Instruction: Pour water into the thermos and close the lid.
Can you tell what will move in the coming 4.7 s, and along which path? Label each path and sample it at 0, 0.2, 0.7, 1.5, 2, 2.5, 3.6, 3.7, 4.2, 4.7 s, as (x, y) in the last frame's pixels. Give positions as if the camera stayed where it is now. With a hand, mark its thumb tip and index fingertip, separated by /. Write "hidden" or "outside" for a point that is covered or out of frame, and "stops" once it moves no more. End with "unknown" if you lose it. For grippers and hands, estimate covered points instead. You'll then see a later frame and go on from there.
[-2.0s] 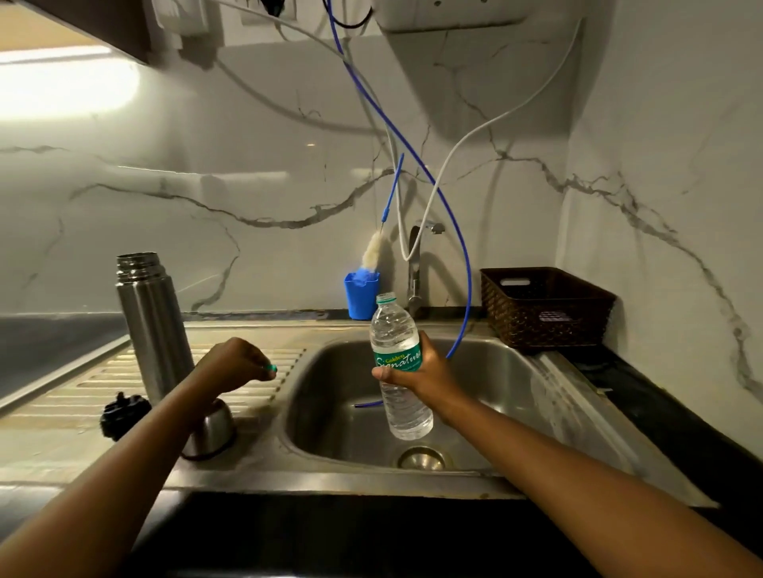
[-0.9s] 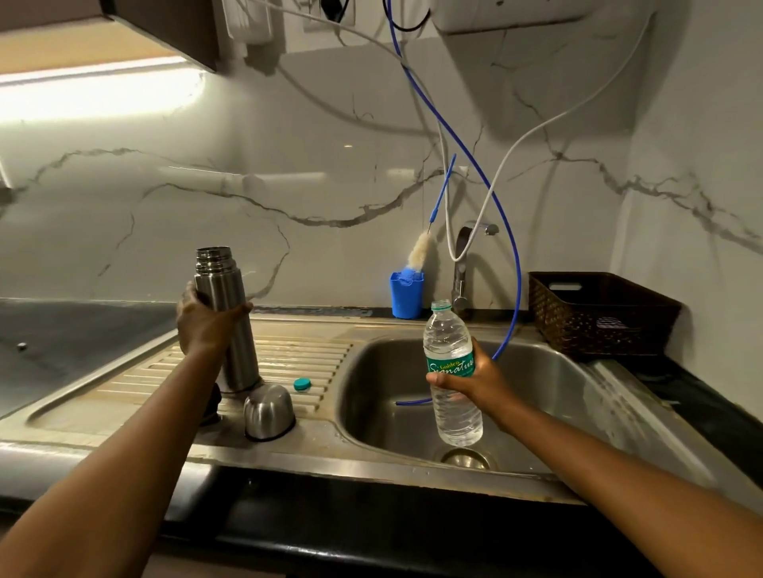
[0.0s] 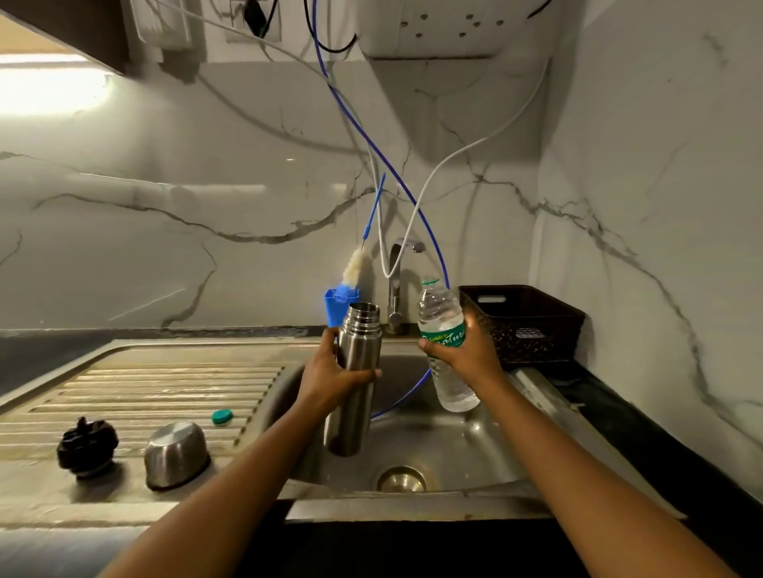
clear plastic water bottle with green label: (447, 346) (440, 355) (430, 346) (437, 321) (434, 312) (431, 305) (422, 296) (422, 296) (416, 290) (412, 285)
stainless steel thermos: (354, 379) (348, 390) stops
left hand: (380, 372)/(347, 330) (375, 385)/(345, 338) (375, 389)/(344, 339) (376, 387)/(346, 335) (375, 384)/(345, 334) stops
right hand: (416, 343)/(442, 314) (412, 358)/(435, 322) (410, 364)/(414, 314) (425, 336)/(405, 282) (427, 329)/(398, 278) (428, 317)/(393, 273) (426, 306)/(386, 270) (426, 304)/(385, 269) (428, 299)/(383, 267) (425, 293)/(385, 263)

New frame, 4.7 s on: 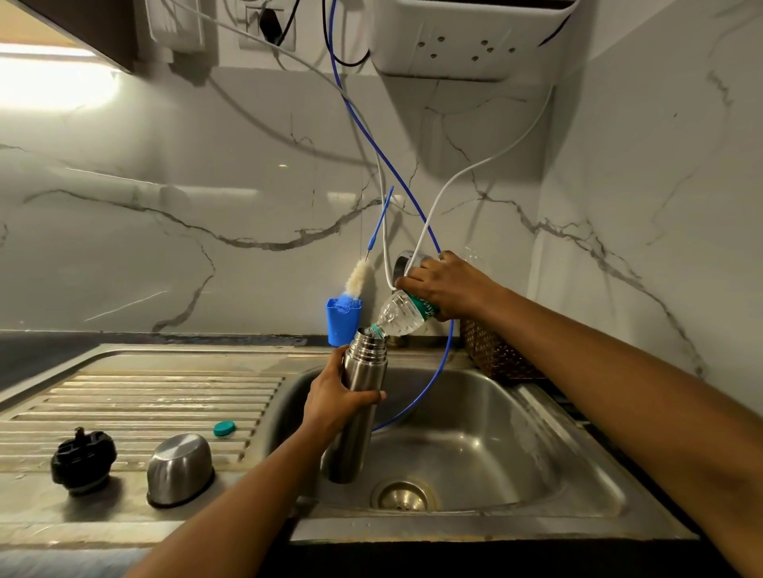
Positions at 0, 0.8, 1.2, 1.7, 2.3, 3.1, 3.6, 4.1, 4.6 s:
clear plastic water bottle with green label: (424, 299) (418, 289) (414, 286) (406, 282) (383, 264) (398, 266) (434, 287) (394, 358) (351, 389)
stainless steel thermos: (356, 406) (356, 408) (356, 408) (357, 407) (356, 407) (354, 406) (354, 406) (284, 321) (143, 343)
left hand: (385, 395)/(351, 345) (385, 394)/(352, 346) (385, 394)/(351, 346) (385, 393)/(351, 345) (384, 393)/(350, 345) (382, 392)/(350, 347) (383, 393)/(348, 346) (314, 296)/(275, 263) (177, 318)/(129, 286)
right hand: (437, 307)/(398, 276) (431, 300)/(389, 276) (427, 296)/(384, 273) (421, 289)/(376, 267) (412, 273)/(371, 272) (428, 281)/(387, 270) (444, 308)/(417, 266) (378, 348)/(394, 337) (335, 388)/(353, 365)

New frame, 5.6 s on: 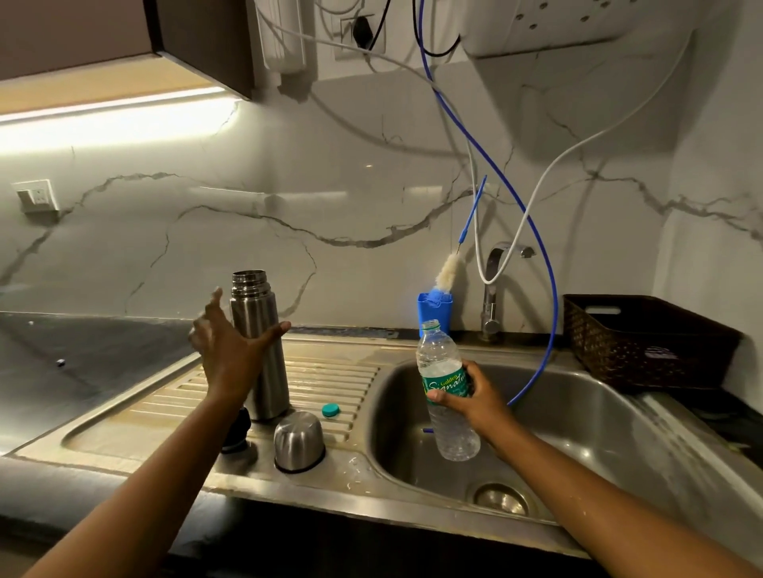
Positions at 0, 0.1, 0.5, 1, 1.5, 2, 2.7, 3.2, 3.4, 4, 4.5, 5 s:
clear plastic water bottle with green label: (447, 392) (450, 392) (459, 394) (469, 376) (459, 375) (462, 380) (470, 414) (426, 382) (392, 355) (321, 311) (314, 311) (313, 311)
small teal bottle cap: (330, 410) (330, 410) (335, 410) (381, 334) (391, 353) (394, 359) (400, 351) (398, 308) (371, 289) (322, 265) (313, 269) (313, 270)
left hand: (286, 328)/(220, 291) (310, 331)/(271, 288) (329, 419)/(337, 403) (381, 337)/(382, 339) (384, 355)/(388, 350) (391, 361)/(396, 358) (396, 356)/(406, 346) (316, 321)/(320, 303) (227, 320)/(229, 315) (242, 404)/(243, 393) (245, 402)/(244, 392) (219, 370)/(218, 361)
right hand: (428, 394)/(445, 364) (431, 394)/(448, 364) (435, 395)/(450, 366) (443, 390)/(459, 343) (435, 399)/(442, 342) (440, 404)/(443, 344) (458, 390)/(434, 402) (425, 400)/(417, 387) (390, 373)/(398, 356) (317, 326)/(338, 311) (309, 331)/(331, 314) (340, 377)/(350, 353)

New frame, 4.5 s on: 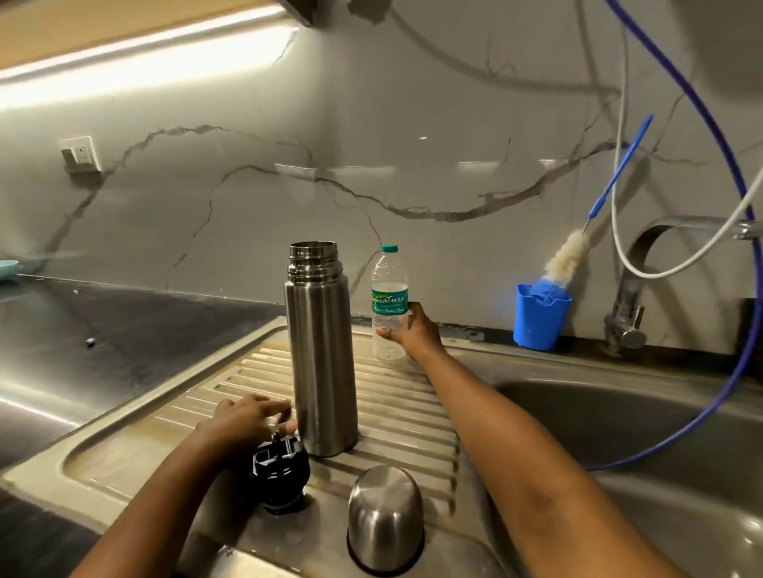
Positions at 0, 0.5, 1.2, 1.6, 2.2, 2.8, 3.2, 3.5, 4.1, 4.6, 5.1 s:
clear plastic water bottle with green label: (390, 305) (419, 309) stops
stainless steel thermos: (322, 352) (322, 352) (322, 352) (322, 352) (345, 359) (395, 369) (392, 376) stops
black thermos stopper: (280, 472) (280, 472) (314, 460) (459, 428) (558, 422) (411, 206) (386, 246) stops
left hand: (296, 420)/(294, 403) (266, 384)/(265, 368) (328, 542)/(315, 420) (470, 444)/(435, 371) (376, 370)/(330, 336) (396, 396)/(379, 330) (404, 405)/(392, 348) (404, 405)/(392, 348) (407, 403)/(392, 349) (409, 418)/(395, 362) (408, 418)/(394, 361)
right hand: (377, 328)/(403, 308) (434, 407)/(444, 369) (426, 467)/(419, 428) (456, 434)/(460, 385) (543, 433)/(546, 388) (412, 214)/(409, 194) (393, 263)/(374, 236) (358, 268)/(395, 237) (362, 263)/(391, 245) (402, 274)/(387, 246) (392, 265)/(387, 228)

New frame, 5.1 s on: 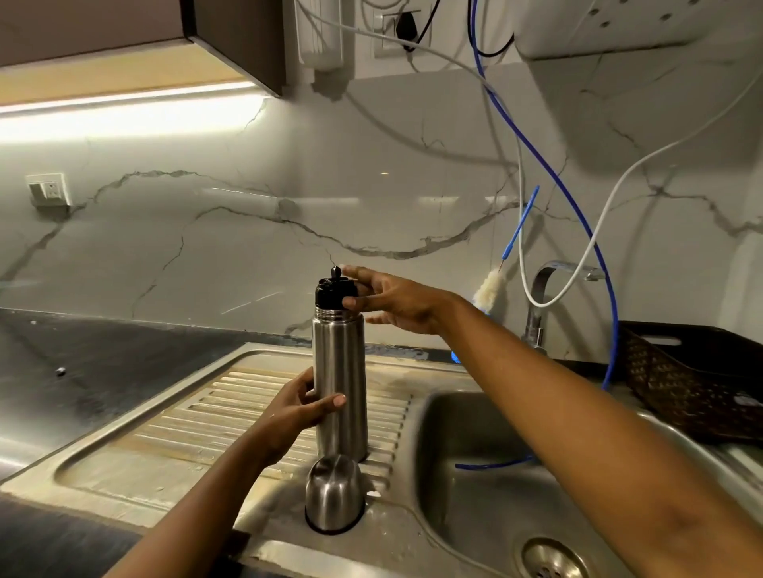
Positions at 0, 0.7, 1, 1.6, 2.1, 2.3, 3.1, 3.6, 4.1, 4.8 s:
steel thermos cup lid: (335, 495) (335, 495) (335, 495) (335, 495) (335, 495) (335, 495) (335, 495) (335, 495) (334, 495) (402, 290)
left hand: (349, 412)/(344, 375) (347, 413)/(343, 378) (351, 411)/(342, 370) (346, 412)/(340, 373) (351, 409)/(337, 368) (339, 411)/(332, 366) (339, 411)/(334, 371) (340, 411)/(334, 373) (331, 413)/(329, 380) (334, 414)/(330, 366)
right hand: (339, 303)/(338, 273) (338, 303)/(329, 284) (312, 299)/(340, 281) (325, 302)/(328, 282) (324, 305)/(334, 279) (331, 305)/(328, 273) (330, 295)/(327, 277) (347, 307)/(357, 287) (346, 515)/(343, 451) (399, 285)/(399, 279)

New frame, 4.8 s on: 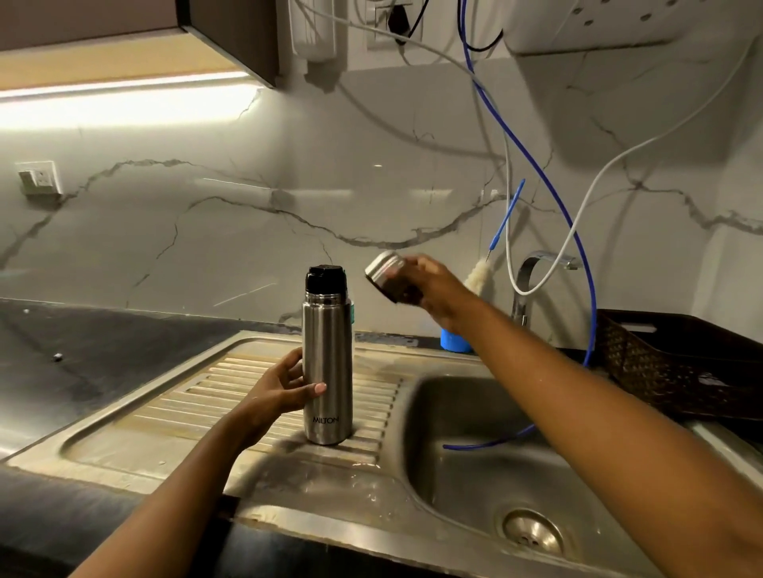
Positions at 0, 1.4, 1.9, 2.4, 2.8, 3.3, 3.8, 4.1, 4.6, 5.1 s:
stainless steel thermos: (328, 368) (328, 369) (329, 369) (329, 369) (328, 369) (328, 369) (329, 370) (331, 370) (331, 369) (374, 324)
steel thermos cup lid: (392, 277) (327, 283) (329, 284) (329, 284) (328, 285) (328, 284) (327, 284) (327, 284) (330, 284) (376, 258)
left hand: (328, 391)/(323, 348) (330, 392)/(325, 344) (331, 393)/(327, 342) (331, 392)/(327, 342) (331, 392)/(330, 349) (333, 392)/(330, 350) (331, 394)/(331, 354) (334, 395)/(331, 352) (324, 401)/(322, 355) (367, 341)/(359, 306)
right hand: (389, 272)/(390, 266) (311, 282)/(318, 268) (321, 267)/(316, 257) (296, 237)/(320, 245) (295, 281)/(332, 261) (308, 282)/(321, 261) (303, 287)/(315, 267) (295, 278)/(323, 263) (329, 402)/(342, 356) (368, 354)/(381, 312)

